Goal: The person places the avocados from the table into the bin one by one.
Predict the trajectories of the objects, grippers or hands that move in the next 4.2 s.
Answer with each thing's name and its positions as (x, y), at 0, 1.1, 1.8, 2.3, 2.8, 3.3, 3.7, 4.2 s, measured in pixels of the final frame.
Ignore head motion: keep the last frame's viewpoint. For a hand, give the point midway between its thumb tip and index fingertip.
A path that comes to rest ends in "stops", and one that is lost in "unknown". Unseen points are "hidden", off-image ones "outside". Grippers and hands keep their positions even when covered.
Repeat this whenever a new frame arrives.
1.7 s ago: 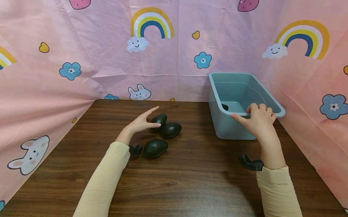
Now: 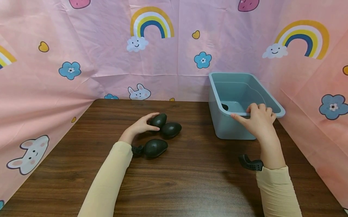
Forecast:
dark green avocado: (158, 122) (154, 122) (151, 120) (147, 118) (147, 116) (147, 113) (147, 111) (150, 110)
left hand: (154, 120) (150, 120) (147, 118) (144, 115) (142, 114) (143, 111) (144, 108) (147, 107)

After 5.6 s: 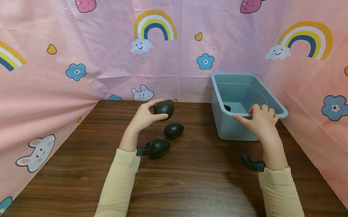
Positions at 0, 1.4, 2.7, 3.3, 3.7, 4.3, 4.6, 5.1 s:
dark green avocado: (164, 110) (184, 106) (199, 101) (208, 100) (213, 99) (221, 99) (224, 98) (228, 98)
left hand: (161, 107) (180, 104) (197, 99) (205, 98) (210, 97) (218, 96) (221, 95) (226, 94)

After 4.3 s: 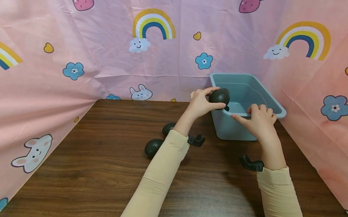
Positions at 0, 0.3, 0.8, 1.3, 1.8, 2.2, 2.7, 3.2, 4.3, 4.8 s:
dark green avocado: (219, 98) (223, 98) (227, 97) (230, 99) (231, 100) (232, 101) (233, 109) hidden hidden hidden
left hand: (216, 96) (220, 94) (225, 94) (228, 96) (229, 98) (230, 100) (231, 101) (230, 102) (220, 102) unknown

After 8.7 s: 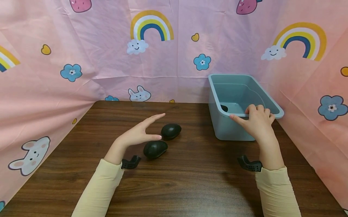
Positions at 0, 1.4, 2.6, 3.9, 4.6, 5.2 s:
dark green avocado: (156, 149) (156, 149) (156, 149) (156, 149) (154, 143) (153, 136)
left hand: (158, 125) (154, 137) (149, 142) (149, 145) (148, 140) (148, 134)

